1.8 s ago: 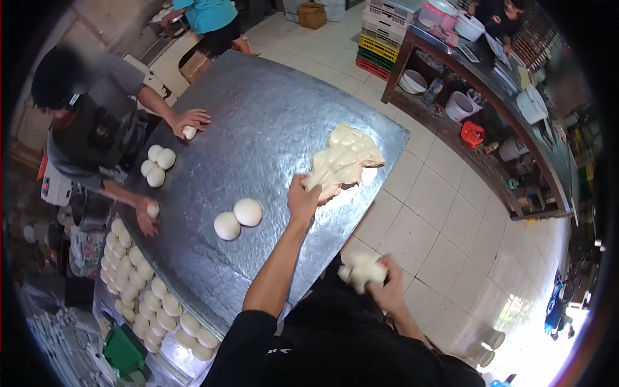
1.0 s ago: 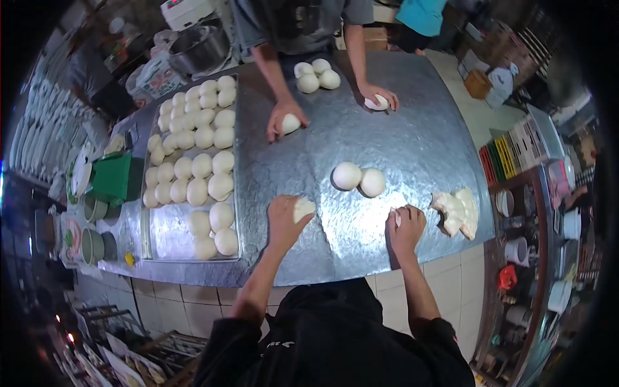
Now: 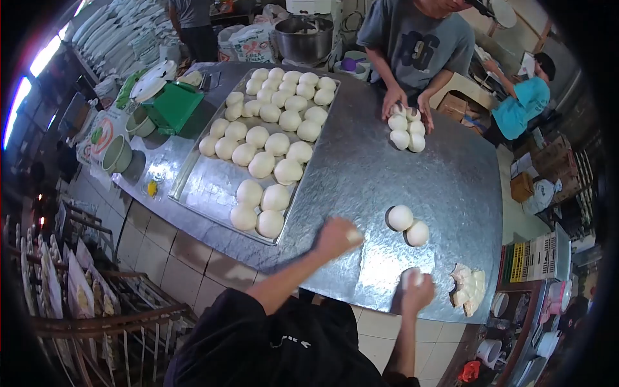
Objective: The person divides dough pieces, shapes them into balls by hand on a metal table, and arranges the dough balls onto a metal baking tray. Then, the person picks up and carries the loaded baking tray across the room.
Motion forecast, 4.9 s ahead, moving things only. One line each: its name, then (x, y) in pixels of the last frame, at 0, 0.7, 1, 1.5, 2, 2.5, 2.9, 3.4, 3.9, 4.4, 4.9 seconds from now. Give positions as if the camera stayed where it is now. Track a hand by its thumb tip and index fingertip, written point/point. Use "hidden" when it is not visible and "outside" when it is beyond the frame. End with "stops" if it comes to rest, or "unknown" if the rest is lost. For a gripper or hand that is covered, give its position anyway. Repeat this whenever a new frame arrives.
dough ball: (352, 236) (352, 241) (356, 248) (373, 251) (389, 238) stops
dough ball: (415, 279) (400, 277) (402, 285) (380, 266) (407, 250) stops
dough ball: hidden hidden hidden hidden hidden hidden (471, 279) (399, 258) (359, 234) (342, 252) (367, 279)
dough ball: hidden hidden hidden hidden hidden hidden (453, 346) (453, 291) (432, 271) (425, 299) (385, 294)
left hand: (366, 245)/(356, 236) (366, 242)/(362, 237) (375, 254)/(364, 241) (390, 250)/(388, 247) (409, 221)/(408, 212) (470, 287)/(480, 285) (467, 283)/(471, 277) (396, 268)/(394, 255) (366, 239)/(356, 231) (358, 263)/(346, 249) (371, 275)/(366, 265)
right hand: (411, 272)/(418, 277) (399, 272)/(407, 272) (401, 281)/(407, 281) (399, 256)/(398, 255) (458, 308)/(466, 307) (469, 295)/(477, 294) (451, 349)/(456, 349) (454, 302)/(462, 290) (425, 272)/(434, 269) (424, 296)/(431, 294) (383, 294)/(392, 295)

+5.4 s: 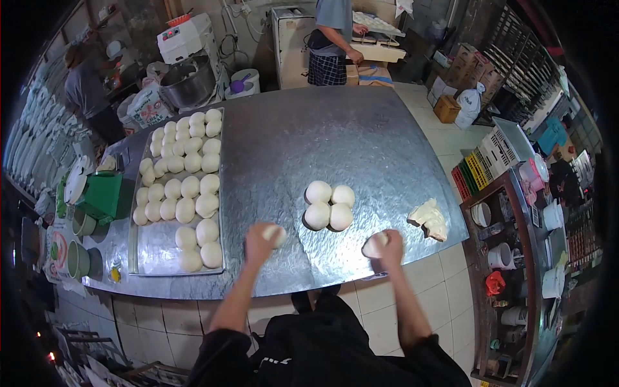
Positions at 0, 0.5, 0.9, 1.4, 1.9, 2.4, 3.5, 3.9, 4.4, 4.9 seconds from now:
metal baking tray of dough balls: (180, 193) (180, 193) (180, 193) (180, 193) (180, 193) (180, 193) (179, 192) (172, 189) (173, 182) (182, 200)
dough ball: (317, 216) (317, 216) (317, 216) (317, 215) (299, 230) (129, 236) (150, 241) hidden hidden hidden
dough ball: (340, 217) (340, 217) (340, 217) (338, 218) (322, 223) (124, 262) (150, 260) hidden hidden hidden
dough ball: (274, 235) (288, 248) (312, 255) (319, 241) (305, 256) (149, 242) (166, 239) hidden hidden hidden
dough ball: (375, 245) (360, 251) (324, 262) (335, 243) (330, 249) (149, 268) (167, 261) hidden hidden hidden
dough ball: (318, 193) (318, 193) (318, 193) (317, 196) (292, 209) (111, 231) (138, 243) hidden hidden hidden
dough ball: (342, 196) (342, 196) (342, 196) (341, 199) (312, 204) (105, 256) (138, 262) hidden hidden hidden
left hand: (286, 231)/(276, 229) (301, 245)/(290, 234) (315, 243)/(312, 245) (325, 210)/(304, 196) (285, 222)/(279, 209) (116, 266)/(109, 266) (220, 184)/(213, 179) (230, 166)/(220, 161) (226, 171)/(223, 170) (237, 196)/(236, 197)
right hand: (375, 235)/(385, 232) (359, 230)/(365, 226) (327, 247)/(325, 246) (335, 214)/(358, 203) (322, 209)/(313, 199) (118, 230)/(115, 220) (367, 300)/(367, 297) (421, 343)/(418, 344) (429, 340)/(426, 342) (437, 326)/(433, 329)

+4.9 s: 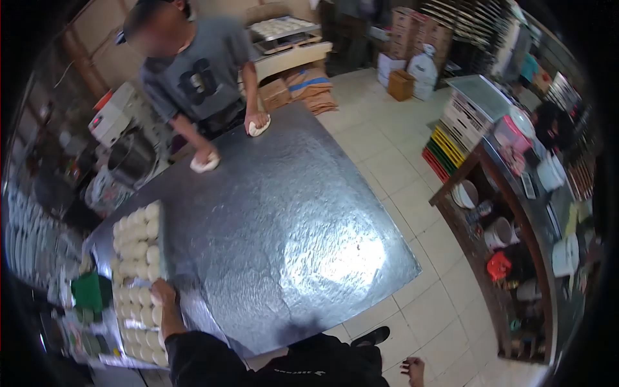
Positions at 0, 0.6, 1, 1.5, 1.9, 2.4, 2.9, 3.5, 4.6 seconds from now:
metal baking tray of dough balls: (140, 285) (181, 304) (221, 300) (267, 274) (292, 247) (294, 219) (303, 213) (306, 161) hidden
left hand: (164, 284)/(164, 284) (228, 323)/(223, 321) (283, 287)/(277, 287) (320, 217)/(314, 220) (356, 198)/(346, 201) (360, 186)/(350, 185) (366, 188)/(357, 188) (390, 169)/(381, 170) (384, 126)/(384, 129)
right hand: (409, 358)/(406, 361) (452, 350)/(449, 352) (466, 292)/(464, 292) (467, 303)/(465, 304) (468, 288)/(466, 289) (464, 284)/(460, 285) (464, 299)/(462, 300) (476, 228)/(474, 231) (449, 147)/(451, 154)

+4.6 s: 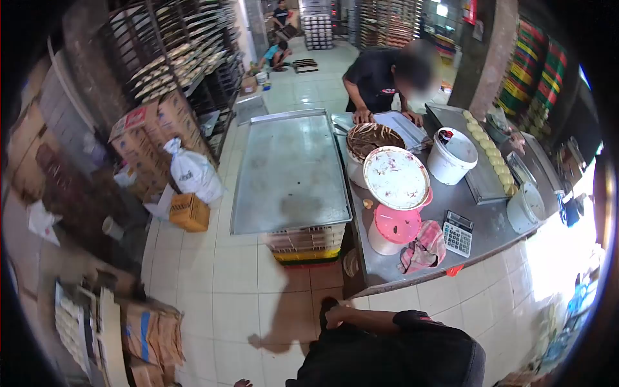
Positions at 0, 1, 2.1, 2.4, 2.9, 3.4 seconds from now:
left hand: (248, 380)/(250, 379) (256, 280)/(260, 283) (207, 367)/(210, 368) (196, 347)/(200, 346) (141, 315)/(145, 317) (65, 312)/(68, 310)
right hand: (326, 328)/(331, 321) (296, 200)/(294, 205) (153, 282)/(153, 279) (98, 252)/(95, 242) (73, 194)/(65, 184) (57, 199)/(54, 192)

